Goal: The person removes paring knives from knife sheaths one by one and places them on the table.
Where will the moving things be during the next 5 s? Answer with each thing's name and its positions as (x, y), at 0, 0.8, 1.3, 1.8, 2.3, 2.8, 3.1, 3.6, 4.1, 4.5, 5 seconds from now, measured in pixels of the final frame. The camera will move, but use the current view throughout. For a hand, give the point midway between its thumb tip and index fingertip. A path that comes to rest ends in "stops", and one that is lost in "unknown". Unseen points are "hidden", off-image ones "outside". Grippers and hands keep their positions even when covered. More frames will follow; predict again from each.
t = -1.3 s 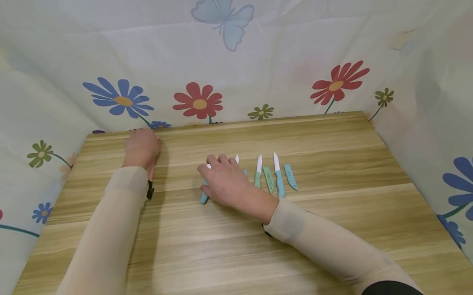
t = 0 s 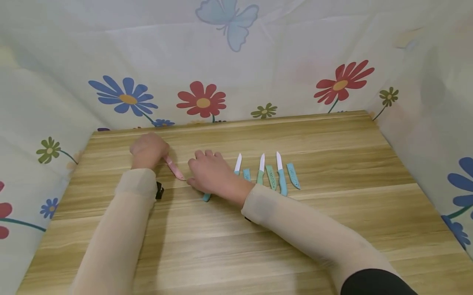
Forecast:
paring knife with pink handle: (167, 159) (171, 159) (175, 154) (180, 145) (187, 145) (194, 145) (202, 146) (213, 148) (225, 151) (231, 154) (235, 156)
pink knife sheath: (177, 171) (179, 168) (183, 163) (192, 155) (202, 153) (212, 152) (220, 151) (232, 152) (245, 153) (251, 154) (255, 156)
left hand: (160, 151) (164, 151) (164, 145) (170, 138) (176, 136) (181, 137) (186, 139) (197, 142) (207, 146) (213, 150) (216, 154)
right hand: (187, 175) (183, 173) (188, 170) (198, 164) (206, 161) (217, 156) (225, 155) (236, 154) (246, 155) (253, 156) (256, 158)

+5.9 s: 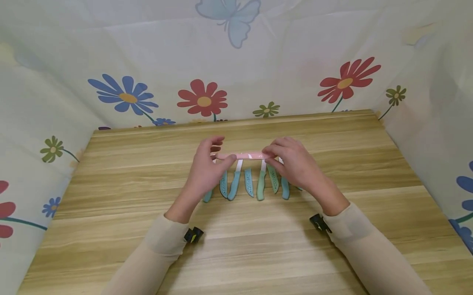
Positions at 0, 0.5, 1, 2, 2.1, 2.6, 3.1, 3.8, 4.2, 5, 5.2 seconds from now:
paring knife with pink handle: (238, 156) (240, 155) (243, 156) (246, 162) stops
pink knife sheath: (258, 156) (258, 155) (258, 156) (259, 163) stops
left hand: (226, 147) (237, 154) (239, 158) (241, 163) stops
right hand: (259, 158) (259, 157) (259, 158) (254, 163) stops

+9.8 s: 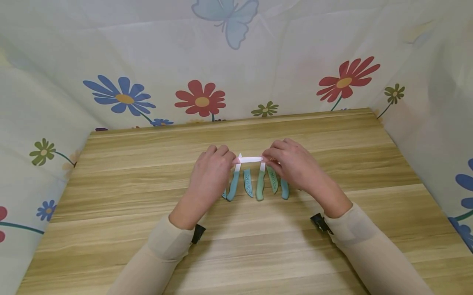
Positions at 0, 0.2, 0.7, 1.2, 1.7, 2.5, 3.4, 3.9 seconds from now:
paring knife with pink handle: (241, 160) (239, 160) (235, 159) (227, 154) (212, 152) (187, 156) (181, 165) (181, 169)
pink knife sheath: (265, 159) (266, 159) (267, 158) (264, 157) (250, 157) (218, 158) (200, 184) (195, 189)
left hand: (231, 159) (230, 159) (226, 158) (219, 155) (205, 155) (181, 160) (176, 171) (177, 178)
right hand: (259, 160) (259, 160) (261, 159) (260, 160) (244, 159) (210, 156) (192, 169) (188, 178)

